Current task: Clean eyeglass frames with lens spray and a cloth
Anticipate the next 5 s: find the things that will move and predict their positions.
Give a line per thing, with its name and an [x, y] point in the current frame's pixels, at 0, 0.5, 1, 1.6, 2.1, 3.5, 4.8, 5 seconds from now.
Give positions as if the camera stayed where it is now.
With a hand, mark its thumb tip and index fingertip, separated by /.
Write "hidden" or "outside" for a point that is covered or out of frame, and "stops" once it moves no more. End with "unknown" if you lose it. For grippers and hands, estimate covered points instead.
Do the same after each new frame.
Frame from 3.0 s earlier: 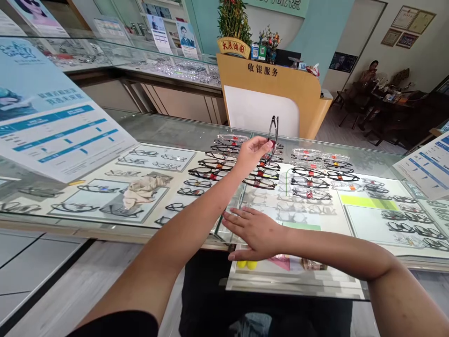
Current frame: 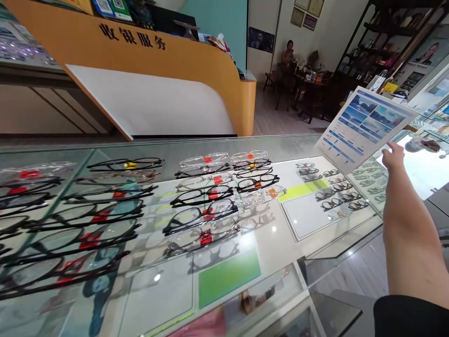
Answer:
black eyeglasses with red tag: hidden hidden hidden [78, 184] [90, 182] [49, 172] [83, 192] [100, 192]
small lens spray bottle: hidden hidden [365, 146] [303, 169] [301, 166] hidden hidden hidden

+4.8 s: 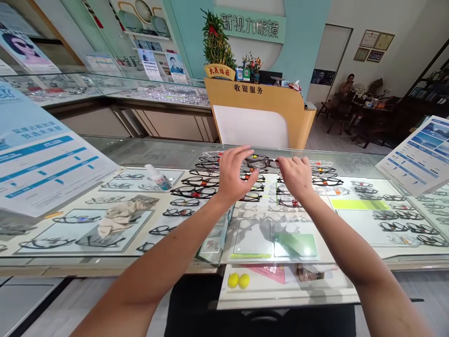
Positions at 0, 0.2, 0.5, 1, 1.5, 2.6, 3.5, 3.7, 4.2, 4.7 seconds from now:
black eyeglasses with red tag: [262, 162] [265, 164] [264, 172] [266, 159] [267, 162] [264, 161] [286, 152] [282, 153] [248, 155] [277, 163]
left hand: [256, 168]/[253, 153] [259, 171]/[260, 163] [264, 171]/[260, 175] [264, 170]/[256, 176] [262, 167]/[259, 176] [263, 167]/[260, 170] [270, 175]/[267, 182] [261, 164]/[261, 168] [246, 160]/[242, 171] [261, 172]/[252, 181]
right hand: [277, 161]/[275, 163] [283, 160]/[279, 163] [281, 165]/[277, 171] [265, 165]/[266, 169] [266, 164]/[269, 165] [267, 169]/[265, 170] [286, 149]/[285, 152] [281, 152]/[280, 155] [268, 171]/[268, 166] [265, 178]/[261, 167]

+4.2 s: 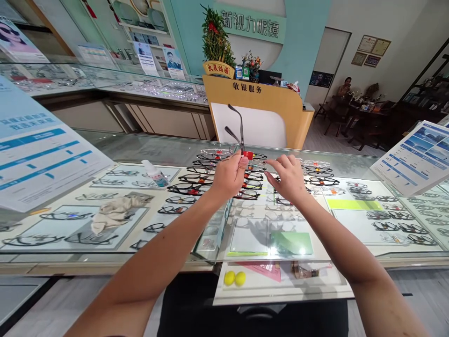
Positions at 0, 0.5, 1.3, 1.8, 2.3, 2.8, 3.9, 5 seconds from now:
black eyeglasses with red tag: [247, 153] [275, 162] [286, 153] [284, 154] [284, 154] [293, 148] [287, 154] [275, 154]
small lens spray bottle: [156, 174] [156, 174] [156, 174] [155, 173] [155, 173] [229, 147] [243, 165] [247, 159]
left hand: [246, 158]/[241, 169] [261, 169]/[251, 179] [208, 135]/[212, 150] [161, 139]/[156, 154] [168, 171]/[153, 167] [246, 148]/[233, 146] [258, 159]/[247, 167] [258, 158]/[253, 159]
right hand: [267, 169]/[267, 165] [264, 176]/[260, 165] [274, 165]/[271, 165] [274, 165]/[272, 166] [276, 163]/[274, 164] [281, 157]/[279, 156] [278, 161]/[277, 160] [271, 159]/[265, 164]

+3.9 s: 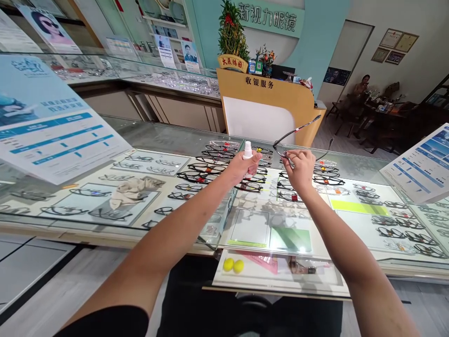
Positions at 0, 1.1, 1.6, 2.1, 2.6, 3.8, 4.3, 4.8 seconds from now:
black eyeglasses with red tag: [293, 150] [281, 149] [271, 158] [280, 152] [284, 148] [282, 150] [282, 149] [287, 149]
small lens spray bottle: [248, 157] [253, 152] [252, 159] [256, 161] [171, 132] [164, 151] stops
beige cleaning cloth: [133, 191] [133, 191] [133, 191] [133, 191] [133, 191] [129, 197] [143, 162] [252, 161]
left hand: [263, 152]/[252, 160] [263, 151]/[258, 152] [263, 150]/[255, 160] [269, 159]/[259, 164] [185, 125]/[190, 125] [155, 179]/[140, 176] [134, 143]/[120, 144] [267, 139]/[257, 141]
right hand: [284, 157]/[282, 155] [276, 153]/[270, 158] [265, 162]/[262, 169] [279, 152]/[272, 155] [285, 149]/[277, 150] [281, 151]/[277, 151] [282, 150]/[276, 150] [289, 147]/[282, 149]

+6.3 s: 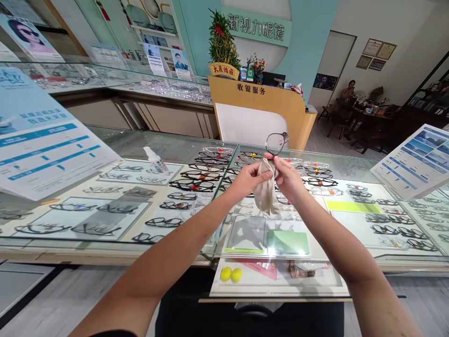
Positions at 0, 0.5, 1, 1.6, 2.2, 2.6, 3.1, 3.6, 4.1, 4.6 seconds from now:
beige cleaning cloth: [265, 187] [263, 187] [267, 187] [271, 185] [266, 186] [265, 185] [266, 185] [268, 187] [262, 188] [263, 176]
left hand: [278, 176]/[269, 173] [277, 172]/[268, 169] [264, 160]/[265, 171] [278, 179]/[274, 169] [277, 172]/[268, 168] [271, 167]/[265, 165] [265, 164]/[266, 165] [271, 170]/[274, 166] [272, 167]/[267, 166] [255, 152]/[263, 160]
right hand: [272, 155]/[265, 155] [270, 159]/[259, 156] [270, 157]/[259, 159] [273, 153]/[263, 157] [268, 160]/[259, 160] [265, 163]/[260, 167] [264, 162]/[261, 164] [272, 158]/[264, 162] [268, 162]/[259, 163] [272, 156]/[264, 163]

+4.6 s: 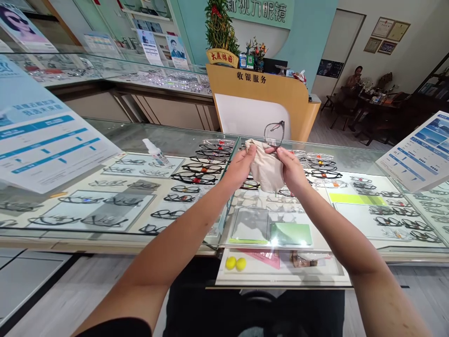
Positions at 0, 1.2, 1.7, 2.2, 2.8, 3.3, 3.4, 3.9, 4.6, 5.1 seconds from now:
black eyeglasses with red tag: [274, 146] [271, 171] [266, 161] [262, 161] [260, 167] [259, 167] [259, 167] [258, 165] [261, 166] [264, 162]
beige cleaning cloth: [266, 168] [254, 166] [254, 165] [251, 162] [248, 167] [247, 171] [246, 171] [245, 170] [247, 169] [254, 172]
left hand: [257, 143]/[265, 151] [270, 156]/[261, 151] [258, 145]/[255, 155] [265, 164]/[261, 153] [256, 157]/[253, 156] [250, 147]/[262, 153] [250, 146]/[262, 152] [247, 159]/[255, 153] [262, 166]/[260, 159] [258, 145]/[257, 154]
right hand: [275, 147]/[267, 155] [260, 168]/[259, 175] [265, 163]/[263, 170] [261, 164]/[258, 174] [254, 171]/[252, 178] [254, 170]/[256, 178] [254, 169]/[255, 178] [259, 165]/[255, 175] [256, 167]/[254, 176] [261, 162]/[264, 174]

